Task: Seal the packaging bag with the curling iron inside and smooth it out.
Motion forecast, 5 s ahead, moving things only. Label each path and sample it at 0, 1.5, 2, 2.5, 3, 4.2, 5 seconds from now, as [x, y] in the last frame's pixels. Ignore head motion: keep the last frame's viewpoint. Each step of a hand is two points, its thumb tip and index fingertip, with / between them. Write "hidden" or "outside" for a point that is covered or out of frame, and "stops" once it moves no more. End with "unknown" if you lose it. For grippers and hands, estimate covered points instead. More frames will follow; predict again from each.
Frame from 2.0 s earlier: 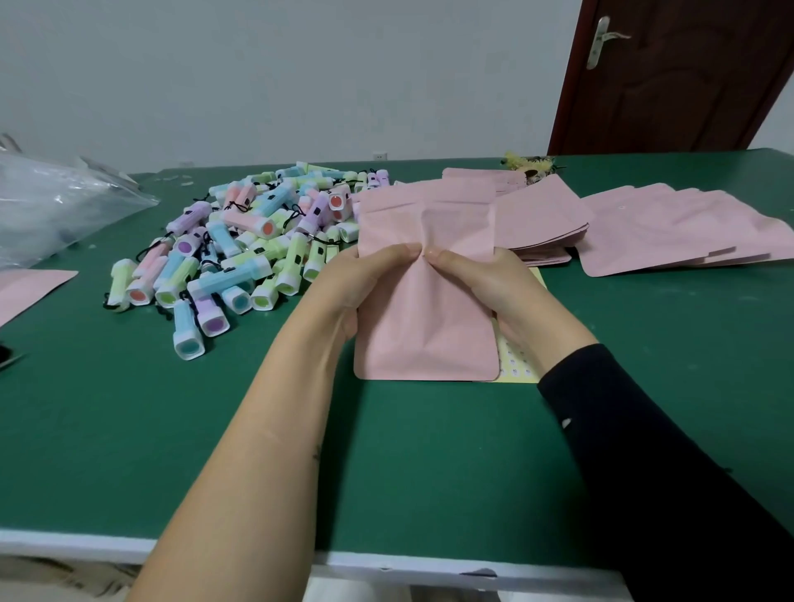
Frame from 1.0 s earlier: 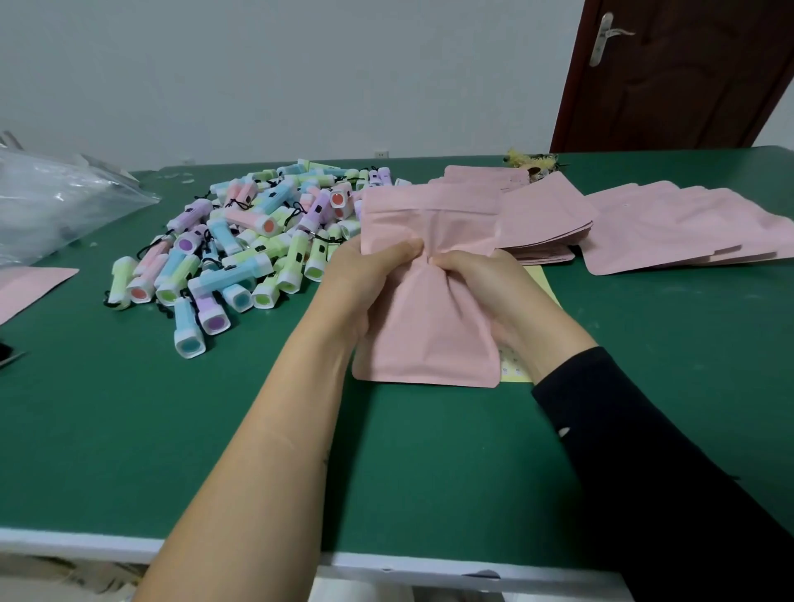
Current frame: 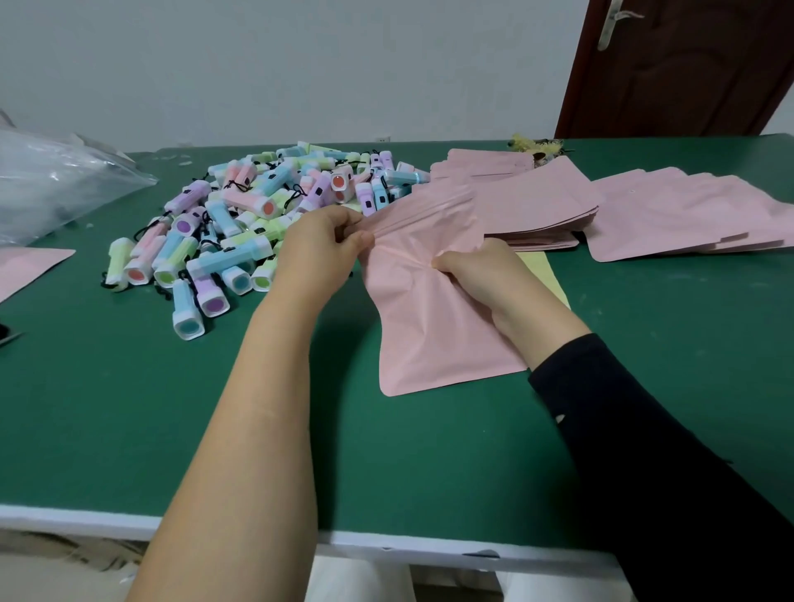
pink zip pouch: [431, 288] [421, 318] [416, 331] [410, 338] [430, 304] [422, 264] [422, 241]
left hand: [366, 234]/[367, 232] [410, 231]/[398, 248] [427, 217]/[419, 227] [431, 226]/[430, 237] [370, 227]/[345, 251] [387, 218]/[392, 225] [402, 220]/[405, 225]
right hand: [440, 261]/[444, 262] [417, 285]/[417, 283] [406, 297]/[410, 297] [438, 232]/[431, 237] [482, 209]/[476, 210] [481, 192]/[468, 226] [437, 230]/[439, 231]

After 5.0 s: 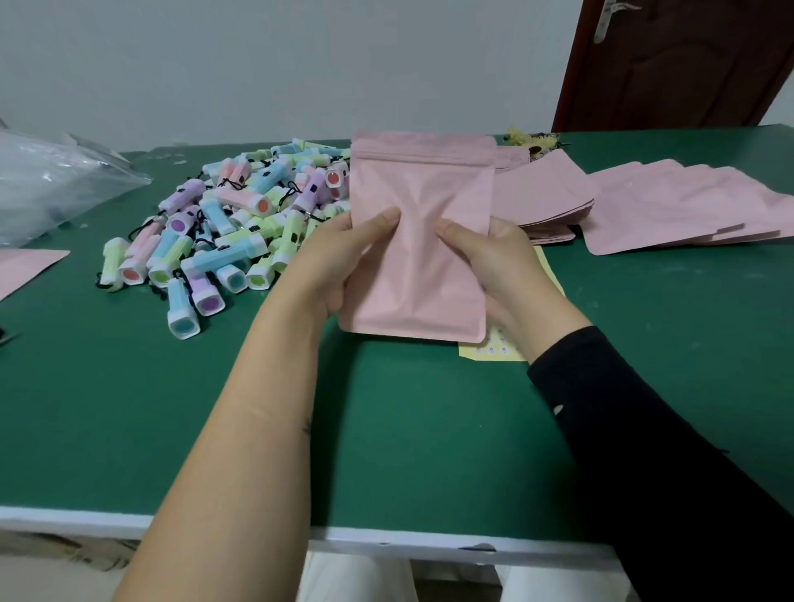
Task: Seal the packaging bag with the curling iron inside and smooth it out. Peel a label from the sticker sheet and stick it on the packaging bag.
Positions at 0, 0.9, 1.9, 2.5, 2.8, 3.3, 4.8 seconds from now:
pink zip pouch: [417, 236] [407, 215] [367, 257] [357, 266] stops
yellow sticker sheet: [499, 333] [499, 333] [499, 333] [499, 333] [499, 333] [567, 300] [543, 296]
left hand: [396, 215]/[399, 220] [393, 225]/[387, 216] [356, 247]/[332, 248] [476, 264]/[481, 247] [517, 304]/[506, 272] [517, 292]/[513, 278] [505, 278]/[500, 278]
right hand: [431, 225]/[433, 226] [417, 241]/[424, 235] [453, 249]/[447, 238] [547, 266]/[520, 258] [540, 276]/[515, 262] [527, 289]/[514, 272] [523, 281]/[525, 272]

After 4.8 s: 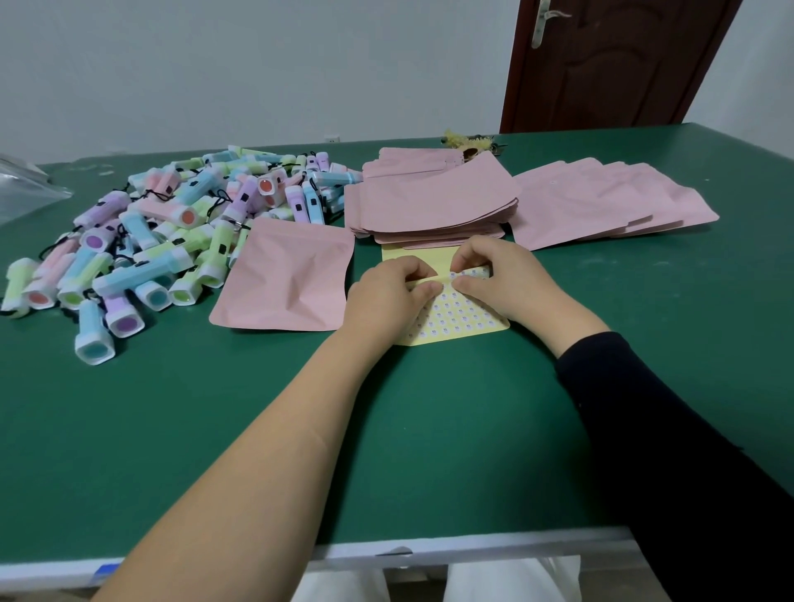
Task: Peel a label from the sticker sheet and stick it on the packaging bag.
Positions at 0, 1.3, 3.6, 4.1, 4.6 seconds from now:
pink zip pouch: [288, 274] [296, 274] hidden hidden [315, 277]
yellow sticker sheet: [444, 297] [365, 323] stops
small round label sticker: [454, 276] [366, 240] [329, 195] [340, 217] [359, 215]
left hand: [437, 279]/[433, 279] [248, 252]/[233, 247] unknown
right hand: [454, 281]/[453, 272] [365, 244]/[366, 246] [321, 201]/[318, 192] [339, 222]/[330, 221] [359, 216]/[353, 213]

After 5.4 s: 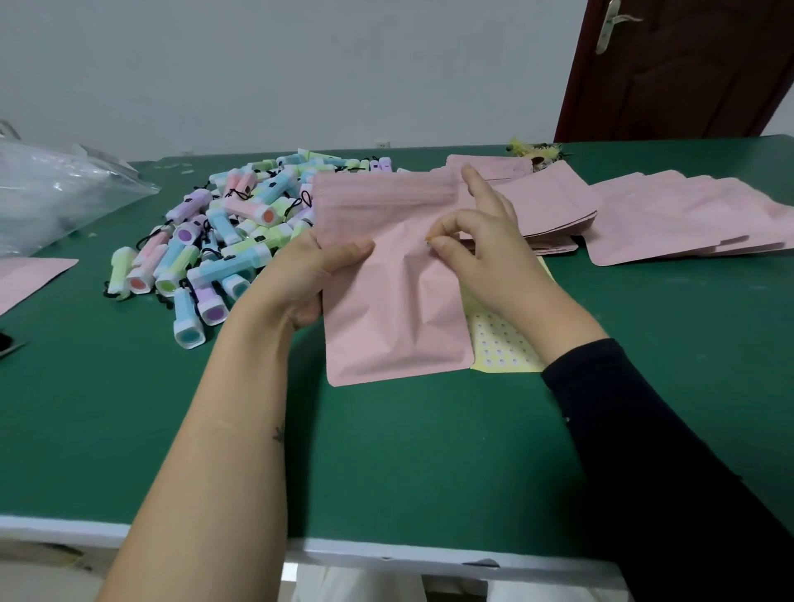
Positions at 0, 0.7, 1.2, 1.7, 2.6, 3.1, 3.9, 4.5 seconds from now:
pink zip pouch: [395, 277] [397, 281] [400, 280] [400, 279] [414, 305] [416, 296] [415, 267] [447, 214]
small round label sticker: [429, 242] [428, 245] [430, 245] [436, 252] [446, 266] [449, 257] [437, 217] [440, 163]
left hand: [371, 247]/[376, 228] [378, 249]/[385, 232] [381, 249]/[386, 232] [380, 244]/[387, 229] [387, 223]/[387, 217] [375, 213]/[394, 218] [392, 243]/[402, 238] [408, 207]/[411, 199]
right hand: [435, 242]/[429, 251] [438, 240]/[433, 250] [439, 240]/[438, 249] [427, 242]/[463, 192] [446, 212]/[445, 229] [476, 200]/[456, 221] [442, 230]/[450, 261] [485, 245]/[483, 235]

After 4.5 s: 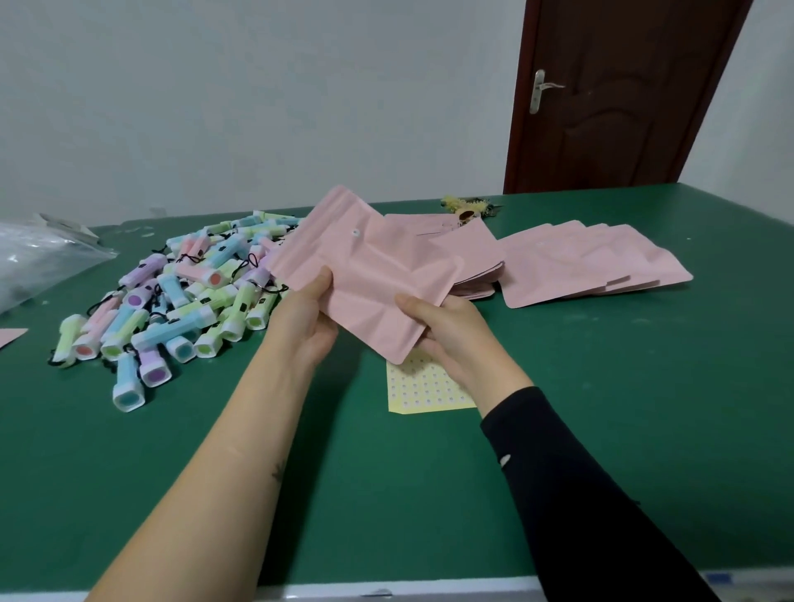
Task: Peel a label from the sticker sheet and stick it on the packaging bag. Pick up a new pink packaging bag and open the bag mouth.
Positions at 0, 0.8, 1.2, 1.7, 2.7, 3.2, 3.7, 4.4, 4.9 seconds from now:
pink zip pouch: [370, 273] [555, 232] [545, 254] [538, 255] stops
pink zip pouch: [469, 248] [469, 248] [469, 248] [469, 248] [405, 258] [339, 245] [304, 291] [300, 266] [303, 270]
left hand: [334, 269]/[337, 262] [374, 298]/[384, 284] [369, 298]/[378, 287] [362, 299]/[369, 286] [367, 345]/[379, 333] [326, 295]/[327, 285] [318, 311]/[282, 292] [340, 294]/[335, 290] [329, 292]/[340, 291]
right hand: [397, 299]/[398, 290] [556, 256]/[553, 253] [544, 266]/[576, 264] [514, 296]/[525, 266] [433, 279]/[441, 290] [404, 234]/[392, 234] [355, 307]/[347, 300] [348, 282]/[331, 288] [339, 289]/[328, 292]

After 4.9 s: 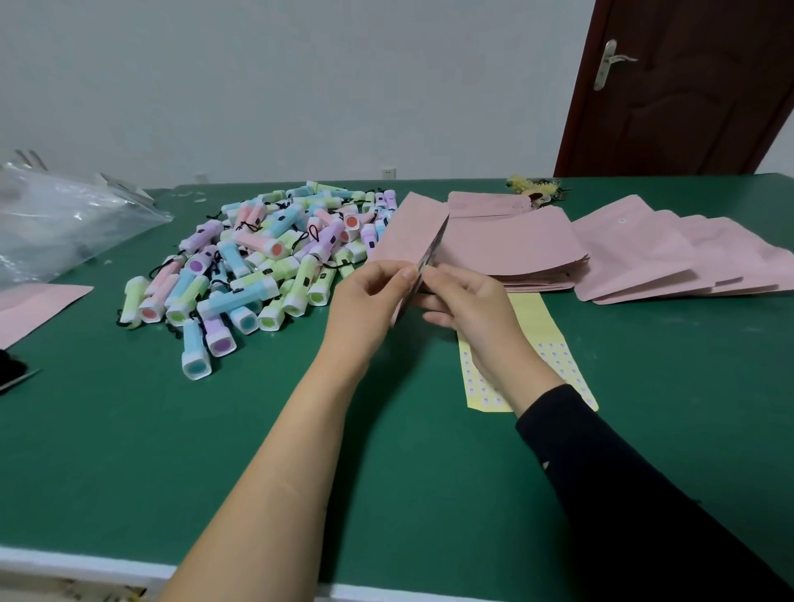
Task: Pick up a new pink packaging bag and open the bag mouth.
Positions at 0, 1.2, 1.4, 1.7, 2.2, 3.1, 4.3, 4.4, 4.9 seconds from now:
pink zip pouch: [412, 246] [421, 235] [403, 232] [413, 248] [426, 253] [384, 292] [420, 261] [425, 256] [422, 248]
left hand: [407, 272]/[419, 272] [423, 288]/[430, 277] [404, 279]/[374, 232] [391, 293]/[374, 221] [387, 303]/[377, 232] [332, 251]/[342, 256] [422, 254]/[473, 267] [428, 261]/[464, 271] [409, 244]/[445, 274]
right hand: [421, 270]/[410, 272] [426, 297]/[420, 246] [424, 304]/[408, 233] [462, 302]/[445, 231] [464, 293]/[461, 230] [445, 325]/[378, 293] [472, 305]/[453, 225] [476, 301]/[458, 227] [455, 280]/[430, 232]

